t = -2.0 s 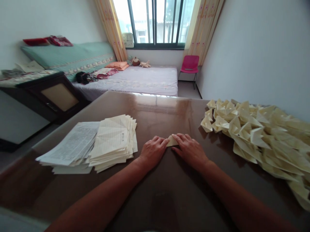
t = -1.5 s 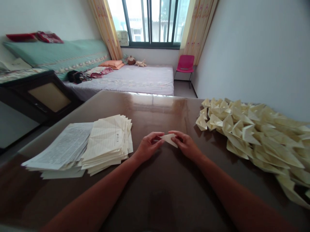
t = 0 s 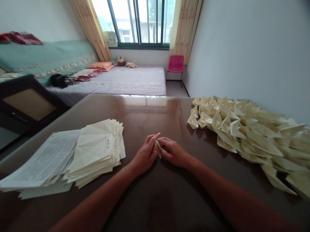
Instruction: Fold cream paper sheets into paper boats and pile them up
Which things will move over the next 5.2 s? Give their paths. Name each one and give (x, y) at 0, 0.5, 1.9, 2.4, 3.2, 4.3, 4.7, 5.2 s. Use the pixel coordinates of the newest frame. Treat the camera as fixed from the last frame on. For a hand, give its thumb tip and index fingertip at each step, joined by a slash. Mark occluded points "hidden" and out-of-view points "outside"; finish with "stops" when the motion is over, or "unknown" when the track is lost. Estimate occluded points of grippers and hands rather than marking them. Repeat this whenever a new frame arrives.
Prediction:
cream paper boat: (158, 148) (159, 147) (160, 148) (158, 147) (160, 148) (160, 140) (162, 136) (160, 138)
left hand: (157, 148)/(162, 135) (156, 149)/(159, 137) (159, 158)/(162, 154) (160, 163)/(161, 158) (159, 152)/(157, 145) (151, 140)/(151, 140) (151, 138)/(150, 137) (155, 142)/(152, 145)
right hand: (159, 150)/(154, 145) (163, 148)/(159, 140) (165, 152)/(157, 145) (163, 150)/(157, 143) (162, 147)/(159, 144) (167, 136)/(168, 137) (171, 131)/(174, 133) (168, 134)/(170, 135)

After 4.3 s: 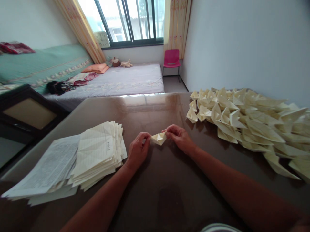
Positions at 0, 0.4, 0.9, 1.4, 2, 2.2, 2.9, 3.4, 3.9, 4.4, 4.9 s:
cream paper boat: (159, 138) (160, 134) (159, 135) (158, 136) (160, 138) (156, 137) (160, 127) (181, 125) (210, 127) (213, 131) (213, 131)
left hand: (150, 138)/(151, 138) (150, 137)/(149, 135) (155, 140)/(152, 143) (156, 139)/(153, 142) (157, 142)/(154, 143) (155, 141)/(152, 142) (148, 134)/(147, 131) (150, 138)/(150, 136) (152, 141)/(155, 141) (144, 159)/(148, 152) (99, 169)/(103, 149)
right hand: (166, 133)/(167, 134) (169, 128)/(172, 129) (167, 131)/(169, 132) (163, 137)/(164, 130) (163, 138)/(163, 138) (164, 133)/(161, 138) (171, 128)/(171, 127) (193, 128)/(194, 128) (215, 132)/(216, 132) (189, 165)/(185, 164) (177, 164)/(177, 162)

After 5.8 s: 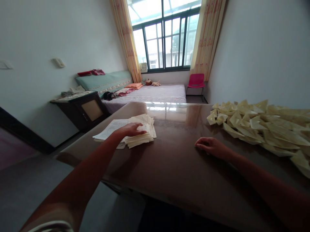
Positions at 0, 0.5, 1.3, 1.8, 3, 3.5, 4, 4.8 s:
cream lined paper sheet: (139, 125) (151, 125) (173, 124) (191, 149) (188, 141) (189, 138) (188, 138) (193, 141)
right hand: (197, 146)/(196, 148) (198, 146)/(197, 148) (196, 147)/(192, 137) (206, 156)/(196, 157) (197, 138)/(196, 138) (197, 137)/(196, 138) (195, 150)/(191, 140) (202, 147)/(199, 148)

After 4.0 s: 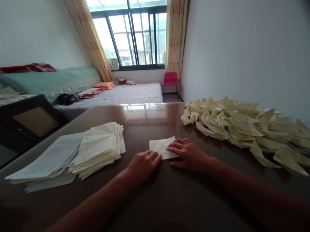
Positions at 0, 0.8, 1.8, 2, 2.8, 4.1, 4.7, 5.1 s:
cream lined paper sheet: (163, 148) (168, 152) (168, 149) (167, 149) (167, 149) (165, 147) (169, 150) (169, 153)
left hand: (156, 161)/(159, 159) (158, 166)/(166, 165) (163, 171)/(166, 155) (165, 178)/(168, 158) (165, 176)/(169, 159) (160, 161)/(156, 154) (157, 150)/(157, 146) (161, 160)/(165, 158)
right hand: (171, 164)/(166, 151) (178, 159)/(175, 160) (172, 146)/(176, 148) (172, 146)/(176, 148) (173, 158)/(165, 151) (174, 149)/(172, 132) (174, 141)/(171, 135) (173, 143)/(171, 137)

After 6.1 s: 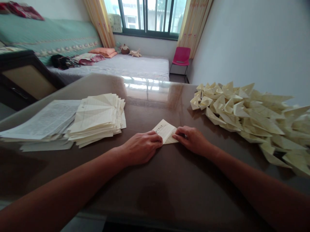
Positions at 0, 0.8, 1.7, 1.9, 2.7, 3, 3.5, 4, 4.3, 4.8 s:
left hand: (157, 148)/(164, 149) (161, 149)/(168, 144) (160, 150)/(170, 145) (161, 149)/(170, 144) (152, 140)/(165, 135) (156, 147)/(166, 145) (167, 148)/(167, 149) (167, 141)/(163, 142) (164, 139)/(164, 141) (164, 137)/(160, 139)
right hand: (174, 136)/(178, 139) (173, 136)/(177, 138) (185, 149)/(179, 146) (189, 146)/(185, 145) (178, 138)/(171, 134) (179, 138)/(171, 137) (177, 146)/(172, 147) (173, 145)/(174, 146) stops

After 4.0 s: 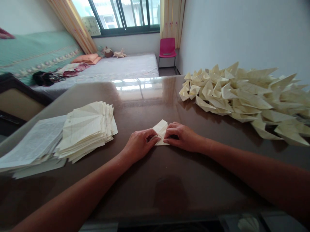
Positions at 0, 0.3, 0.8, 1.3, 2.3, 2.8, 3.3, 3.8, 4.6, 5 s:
cream lined paper sheet: (161, 133) (160, 133) (160, 132) (160, 132) (162, 132) (158, 132) (164, 143) (161, 143) (161, 142) (161, 140)
left hand: (159, 138)/(156, 140) (156, 137)/(157, 140) (157, 135)/(153, 138) (155, 135)/(153, 137) (155, 147)/(163, 138) (159, 146)/(162, 142) (153, 143)/(162, 138) (158, 160)/(162, 142) (154, 151)/(157, 146) (153, 150)/(158, 144)
right hand: (165, 141)/(167, 142) (164, 141)/(167, 141) (164, 140)/(167, 141) (163, 140)/(166, 139) (175, 155)/(171, 151) (170, 142)/(169, 140) (169, 134)/(165, 133) (173, 153)/(164, 143) (169, 150)/(165, 142) (168, 146)/(163, 139)

